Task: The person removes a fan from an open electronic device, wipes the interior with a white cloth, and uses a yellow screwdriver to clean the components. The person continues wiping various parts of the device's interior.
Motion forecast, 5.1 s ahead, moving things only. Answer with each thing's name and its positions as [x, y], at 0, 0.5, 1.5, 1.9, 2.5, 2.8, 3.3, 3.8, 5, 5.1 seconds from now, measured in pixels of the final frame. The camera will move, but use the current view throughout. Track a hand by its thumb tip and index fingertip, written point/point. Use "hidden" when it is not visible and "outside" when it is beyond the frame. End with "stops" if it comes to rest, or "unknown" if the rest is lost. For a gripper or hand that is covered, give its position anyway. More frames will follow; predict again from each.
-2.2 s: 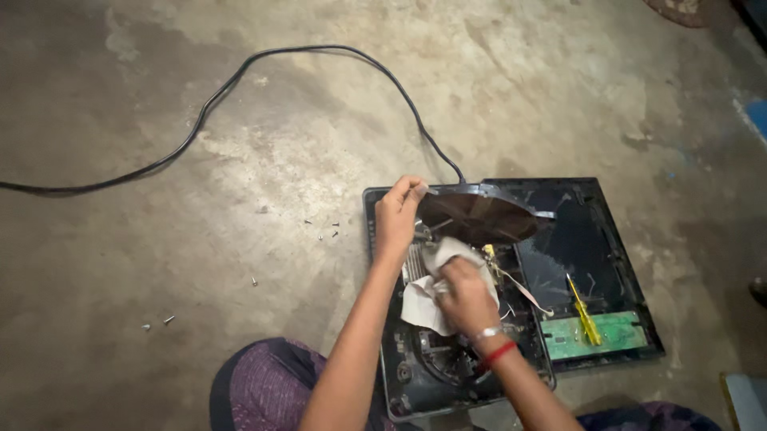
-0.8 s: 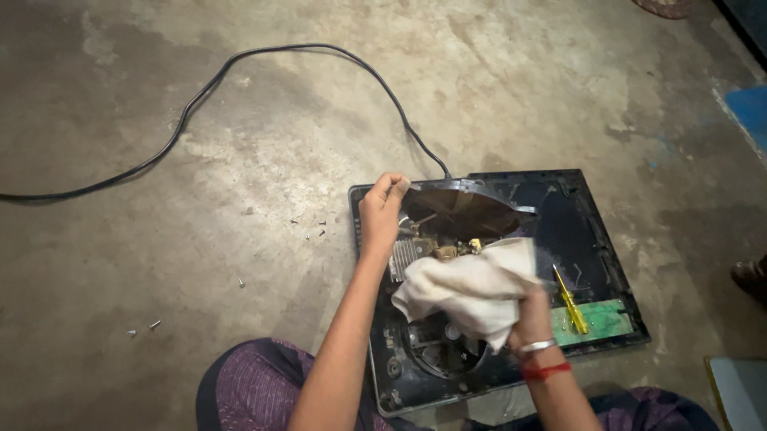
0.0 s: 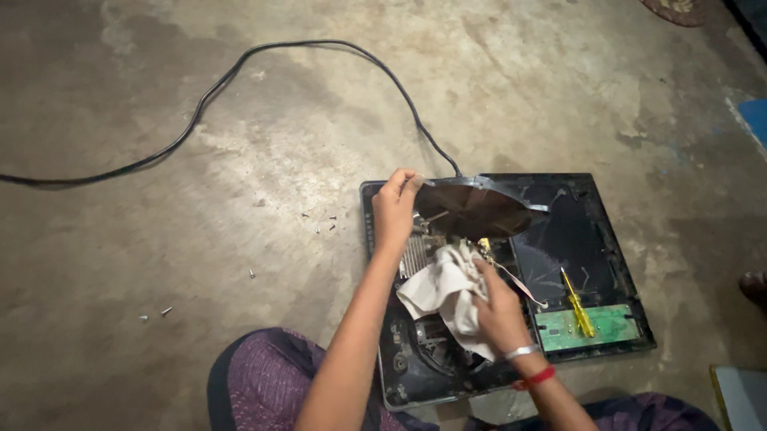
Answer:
white cloth: [451, 293] [461, 211] [448, 241] [481, 215] [487, 265] [484, 275] [439, 306] [460, 287] [456, 229] [442, 203]
right hand: [477, 296]/[473, 265] [478, 222]/[477, 204] [467, 263]/[464, 246] [502, 236]/[503, 221] [519, 276]/[518, 266] [518, 281]/[504, 275] [463, 321]/[452, 305] [473, 305]/[468, 293] [467, 261]/[459, 230] [443, 238]/[436, 216]

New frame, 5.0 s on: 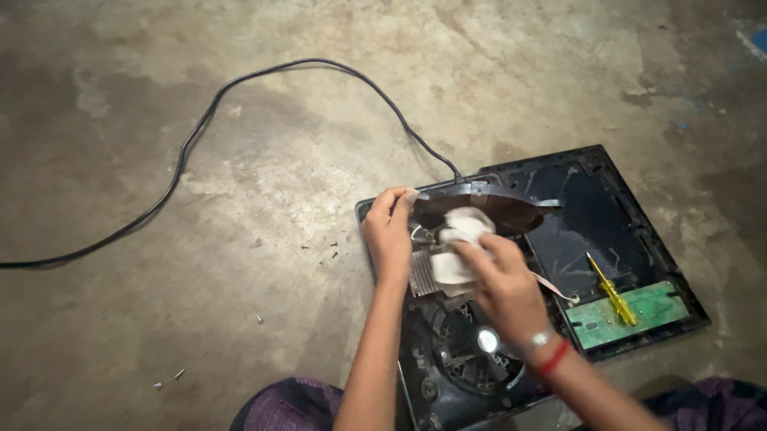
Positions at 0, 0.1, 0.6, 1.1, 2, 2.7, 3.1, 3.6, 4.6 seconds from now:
white cloth: [459, 243] [438, 219] [453, 217] [452, 212] [499, 253] [546, 250] [490, 313] [418, 261] [421, 293]
round black coil plate: [482, 207] [485, 208] [483, 210] [481, 213] [474, 215] [465, 224] [469, 226] stops
left hand: [410, 194]/[409, 193] [408, 197]/[409, 194] [414, 197]/[411, 195] [414, 197]/[412, 194] [405, 198]/[402, 194] [395, 206]/[392, 203] stops
right hand: [477, 276]/[462, 244] [445, 257]/[433, 235] [464, 251]/[456, 234] [475, 243]/[462, 219] [514, 269]/[513, 241] [563, 256]/[569, 230] [511, 317]/[506, 291] [413, 302]/[403, 289] [431, 301]/[429, 280]

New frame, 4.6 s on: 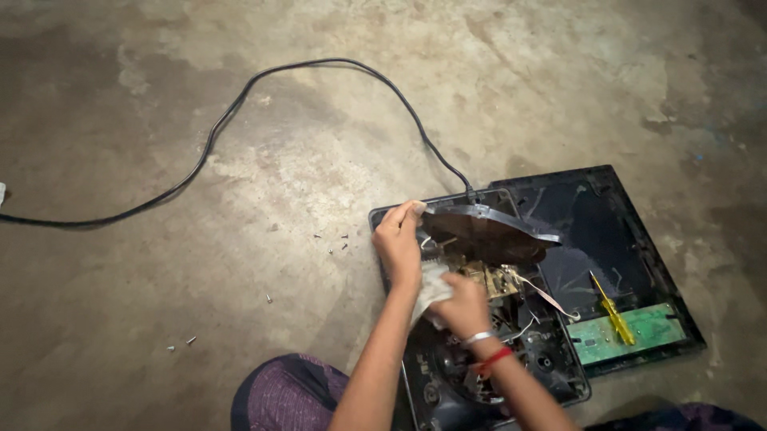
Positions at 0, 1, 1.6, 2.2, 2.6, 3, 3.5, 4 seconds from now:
white cloth: [430, 291] [528, 274] [546, 277] [558, 198] stops
yellow screwdriver: [615, 315] [615, 315] [615, 315] [600, 294] [597, 286] [540, 302] [484, 312] [462, 317]
left hand: [418, 204]/[414, 203] [427, 224]/[426, 213] [421, 213]/[420, 204] stops
right hand: [439, 299]/[439, 279] [548, 267]/[551, 254] [570, 282]/[573, 262] [592, 303]/[622, 288] [606, 301]/[602, 298] [559, 309]/[552, 310] [484, 319]/[487, 303] [461, 324]/[464, 312]

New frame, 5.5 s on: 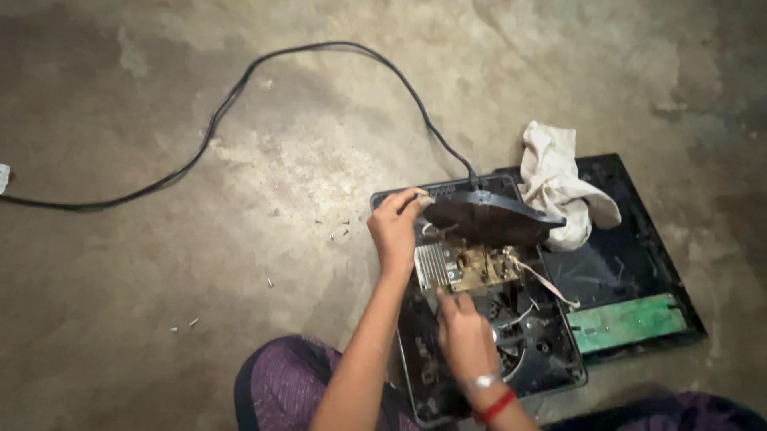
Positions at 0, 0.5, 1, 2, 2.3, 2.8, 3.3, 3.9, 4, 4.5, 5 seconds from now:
yellow screwdriver: [443, 295] [442, 295] [434, 276] [446, 298] [476, 297] [393, 226] [313, 235] [529, 272] [527, 281] [507, 300] [499, 310]
right hand: [446, 313]/[442, 291] [445, 314]/[441, 293] [438, 291]/[437, 274] [443, 303]/[443, 285] [495, 308]/[478, 292] [404, 247]/[413, 222] [328, 239]/[328, 240] [549, 280]/[542, 284] [547, 290]/[541, 289] [520, 307]/[524, 310] [500, 317]/[504, 305]

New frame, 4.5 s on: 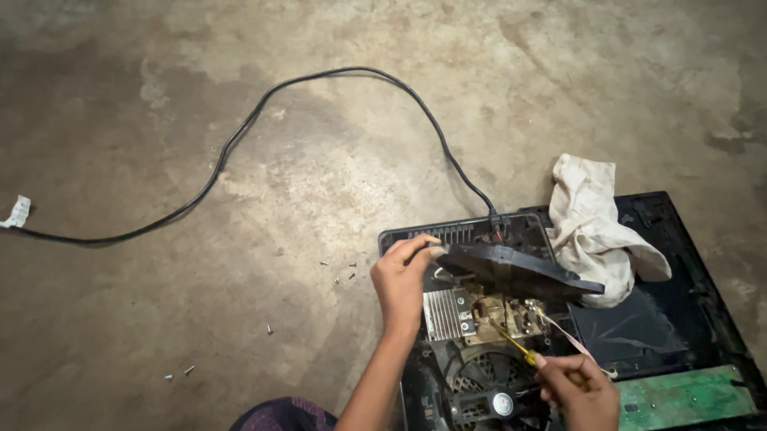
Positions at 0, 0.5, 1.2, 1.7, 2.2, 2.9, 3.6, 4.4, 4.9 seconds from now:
yellow screwdriver: [526, 353] [515, 369] [511, 358] [513, 361] [493, 363] [512, 361] [514, 361] [623, 356] [624, 341]
round black coil plate: [514, 272] [509, 270] [506, 270] [504, 269] [500, 266] [502, 267] [499, 266] stops
right hand: [541, 362]/[546, 365] [516, 376]/[522, 361] [510, 374]/[512, 353] [508, 371]/[510, 352] [493, 374]/[492, 354] [502, 372]/[501, 357] [509, 369]/[510, 355] [616, 363]/[624, 344] [625, 340]/[647, 321]

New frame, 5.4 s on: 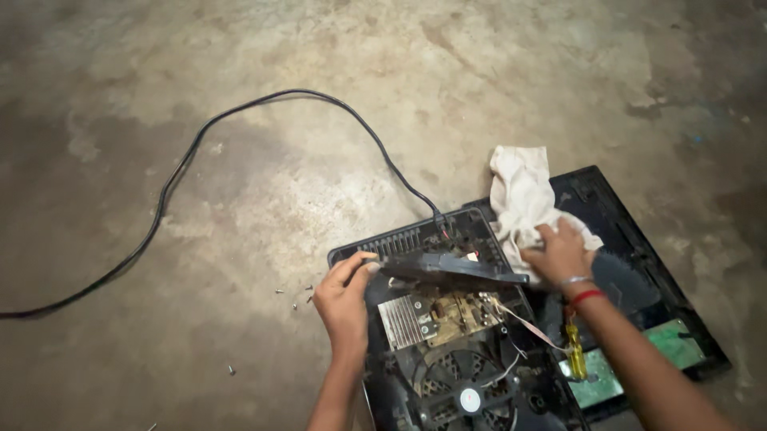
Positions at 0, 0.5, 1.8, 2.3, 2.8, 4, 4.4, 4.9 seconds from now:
white cloth: [531, 210] [569, 260] [610, 329] [555, 340] [561, 348] [456, 326] [454, 320] [447, 320]
right hand: [522, 256]/[537, 229] [611, 277]/[599, 246] [619, 316]/[621, 301] [579, 332]/[586, 308] [580, 334]/[578, 315] [455, 350]/[451, 332] [445, 339]/[448, 325] [452, 333]/[448, 324]

